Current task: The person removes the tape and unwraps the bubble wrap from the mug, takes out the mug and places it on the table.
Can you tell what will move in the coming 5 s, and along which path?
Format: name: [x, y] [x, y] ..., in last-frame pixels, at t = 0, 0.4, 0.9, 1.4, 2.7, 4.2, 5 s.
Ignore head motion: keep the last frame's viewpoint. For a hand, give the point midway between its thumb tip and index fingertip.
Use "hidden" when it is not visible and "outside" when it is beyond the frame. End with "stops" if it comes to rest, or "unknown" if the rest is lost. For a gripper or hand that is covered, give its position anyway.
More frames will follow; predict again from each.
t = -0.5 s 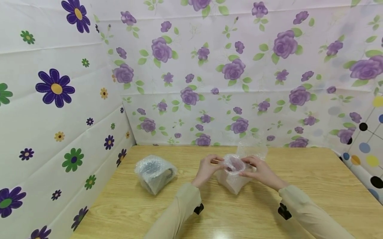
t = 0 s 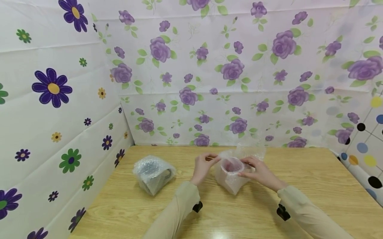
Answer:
left hand: [217, 156] [210, 154] [208, 153] [205, 152] [212, 153] [221, 162] [220, 163]

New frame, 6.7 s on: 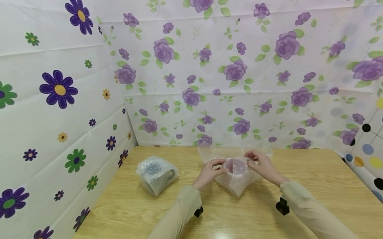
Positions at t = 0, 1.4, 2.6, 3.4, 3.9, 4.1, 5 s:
clear bubble wrap sheet: [235, 173] [244, 174] [248, 179] stops
right hand: [242, 158] [265, 170] [278, 196] [277, 194] [271, 182] [269, 178] [247, 162]

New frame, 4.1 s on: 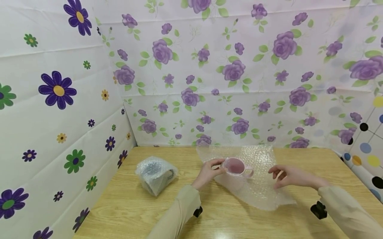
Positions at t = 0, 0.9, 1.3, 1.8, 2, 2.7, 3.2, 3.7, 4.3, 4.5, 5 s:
left hand: [223, 163] [223, 163] [223, 163] [223, 163] [223, 163] [223, 162] [225, 158] [225, 159] [218, 159] [215, 160] [208, 164]
right hand: [267, 177] [246, 161] [239, 160] [236, 161] stops

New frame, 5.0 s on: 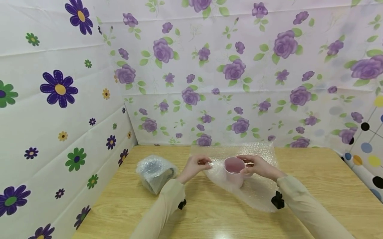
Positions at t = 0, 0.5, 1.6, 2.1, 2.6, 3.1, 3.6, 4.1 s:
left hand: [208, 163] [203, 164] [201, 177] [199, 185] [200, 186] stops
right hand: [236, 163] [236, 163] [235, 163] [236, 163] [236, 163] [236, 163] [238, 161] [243, 159]

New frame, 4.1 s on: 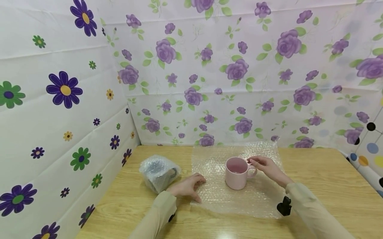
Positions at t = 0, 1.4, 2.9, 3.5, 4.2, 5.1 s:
pink mug: [237, 173] [237, 173] [248, 170] [266, 164] [282, 162] [299, 164]
right hand: [246, 160] [248, 166] [261, 165] [276, 160] [295, 159] [313, 161]

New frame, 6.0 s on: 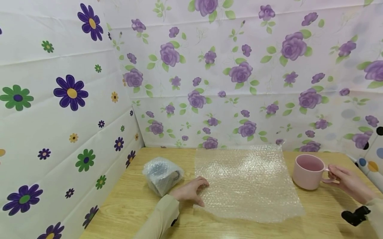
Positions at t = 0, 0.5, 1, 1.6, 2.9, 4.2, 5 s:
left hand: [205, 193] [205, 194] [205, 194] [205, 194] [204, 194] [205, 192] [205, 183]
right hand: [322, 169] [323, 170] [322, 170] [322, 168] [319, 165] [300, 150] [271, 153]

